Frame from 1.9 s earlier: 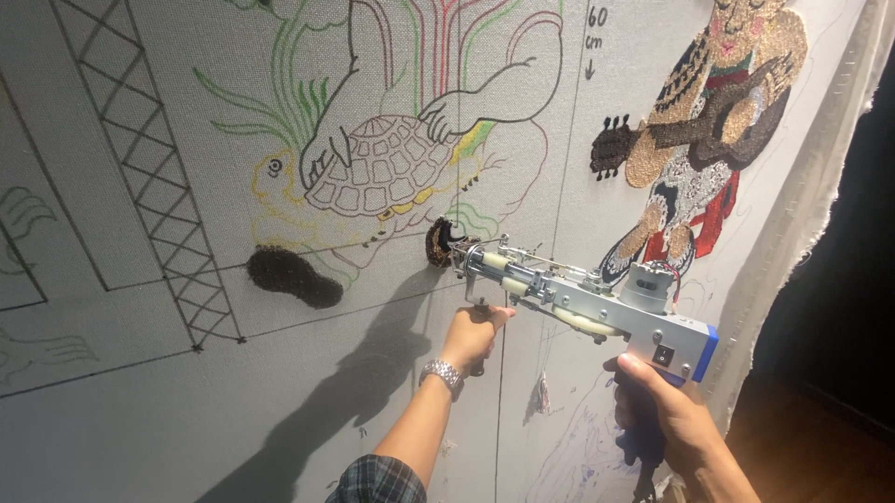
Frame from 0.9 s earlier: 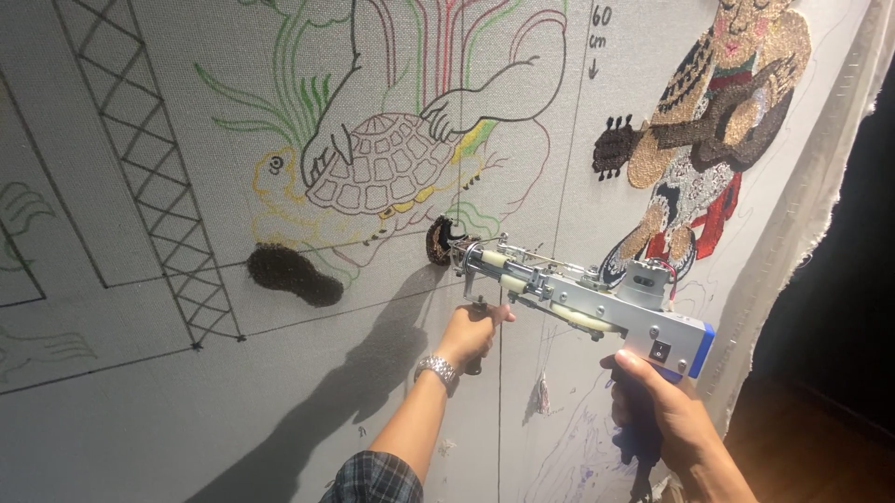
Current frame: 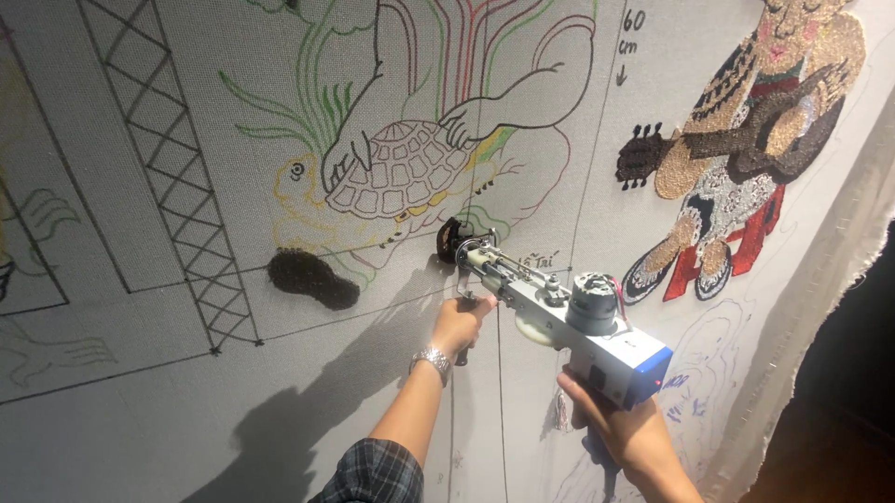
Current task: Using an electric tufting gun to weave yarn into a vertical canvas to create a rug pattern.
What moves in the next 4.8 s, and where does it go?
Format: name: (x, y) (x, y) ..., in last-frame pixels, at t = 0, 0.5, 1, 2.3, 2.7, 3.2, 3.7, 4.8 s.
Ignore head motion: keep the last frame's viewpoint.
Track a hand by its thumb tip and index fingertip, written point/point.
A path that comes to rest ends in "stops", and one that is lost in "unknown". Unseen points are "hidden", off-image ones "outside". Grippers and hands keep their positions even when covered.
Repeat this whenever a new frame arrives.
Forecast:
silver and blue electric tufting gun: (562, 328) (574, 321) (575, 316) (639, 338) (625, 334) (612, 327) (577, 319) (594, 322)
left hand: (494, 300)/(491, 308) (493, 296)/(496, 305) (493, 294)/(496, 303) (538, 333)/(536, 331) (532, 333)/(530, 331) (526, 324)/(523, 323) (503, 305)/(497, 312) (513, 302)/(507, 297)
right hand: (568, 382)/(579, 392) (573, 361)/(570, 379) (575, 364)/(574, 376) (672, 386)/(635, 395) (654, 381)/(620, 395) (637, 373)/(610, 386) (583, 360)/(573, 380) (606, 365)/(597, 383)

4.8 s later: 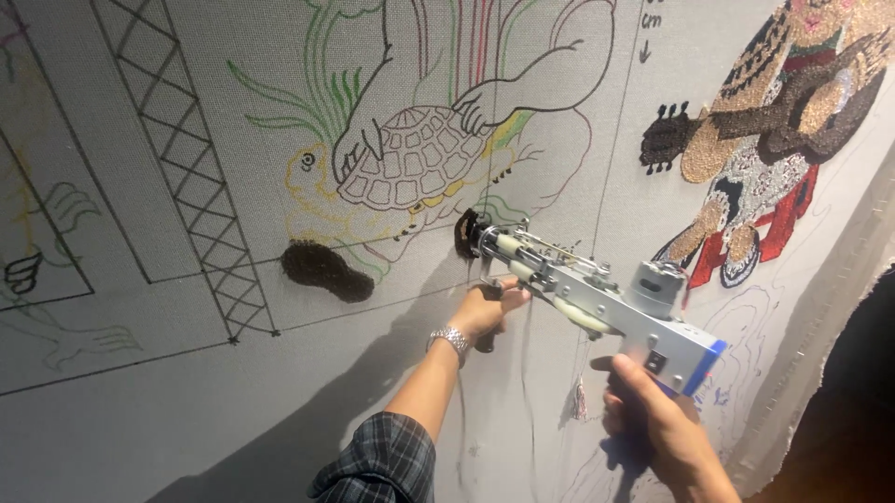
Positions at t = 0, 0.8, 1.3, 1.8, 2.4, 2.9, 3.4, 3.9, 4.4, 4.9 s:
silver and blue electric tufting gun: (613, 314) (686, 345) (674, 341) (671, 343) (664, 344) (645, 341) (647, 341) (640, 337) (634, 332) (623, 314)
left hand: (528, 293)/(521, 288) (544, 294)/(527, 288) (477, 237)/(468, 239) (484, 267)/(475, 269) (509, 327)/(501, 298) (532, 339)/(543, 327) (541, 329)/(546, 331) (539, 340)/(530, 341) (533, 331)/(531, 331) (526, 314)/(524, 315)
right hand: (624, 360)/(614, 378) (726, 400)/(665, 401) (709, 400)/(655, 402) (705, 401)/(651, 405) (697, 403)/(645, 407) (679, 399)/(634, 406) (684, 401)/(651, 410) (675, 392)/(633, 402) (668, 385)/(626, 396) (650, 364)/(604, 379)

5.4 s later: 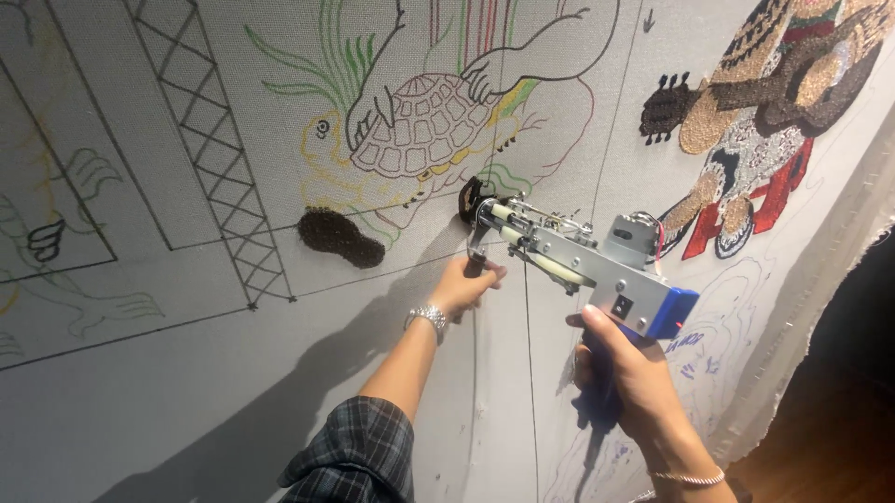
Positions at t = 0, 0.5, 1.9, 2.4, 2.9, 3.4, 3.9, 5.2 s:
silver and blue electric tufting gun: (587, 267) (584, 280) (589, 281) (590, 277) (591, 275) (593, 272) (592, 271) (605, 274)
left hand: (504, 271)/(497, 274) (459, 265)/(450, 259) (457, 258)/(453, 255) (462, 261)/(456, 255) (467, 266)/(460, 255) (466, 262)/(459, 253) (467, 263)/(460, 251) (479, 261)/(472, 252)
right hand: (592, 312)/(577, 324) (578, 329)/(560, 330) (583, 327)/(570, 328) (583, 329)/(573, 332) (578, 331)/(568, 330) (578, 328)/(572, 330) (577, 326)/(573, 330) (589, 328)/(581, 332)

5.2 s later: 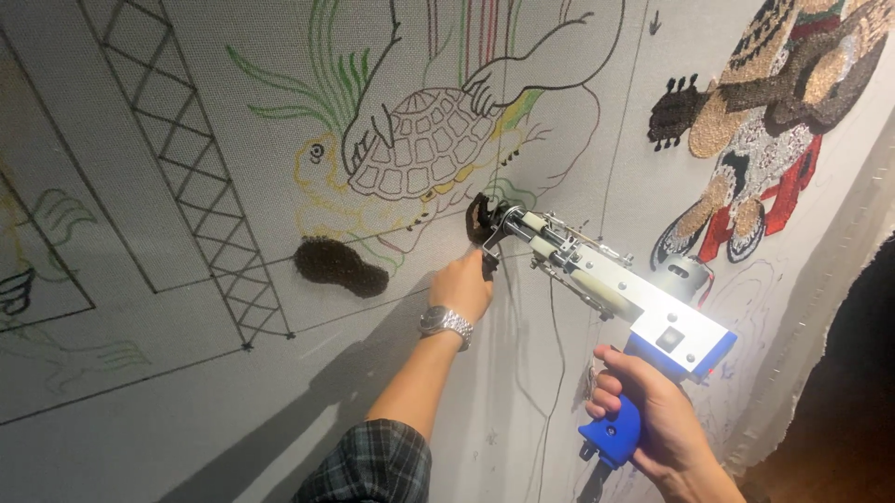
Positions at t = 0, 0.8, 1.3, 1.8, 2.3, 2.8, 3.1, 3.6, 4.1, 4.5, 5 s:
silver and blue electric tufting gun: (622, 292) (711, 323) (716, 314) (683, 312) (680, 306) (623, 282) (604, 282) (613, 284) stops
left hand: (487, 280)/(479, 270) (587, 300)/(591, 304) (586, 295)/(590, 298) (555, 313)/(557, 319) (556, 308)/(553, 307) (524, 278)/(520, 286) (507, 278)/(495, 290) (483, 276)/(463, 270) (487, 275)/(468, 275) (491, 275)/(473, 275) (493, 274)/(478, 275)
right hand: (611, 352)/(601, 356) (728, 404)/(688, 391) (735, 399)/(692, 383) (699, 395)/(660, 381) (698, 387)/(658, 373) (627, 357)/(600, 345) (606, 353)/(598, 355) (610, 346)/(595, 344) (616, 354)/(603, 350) stops

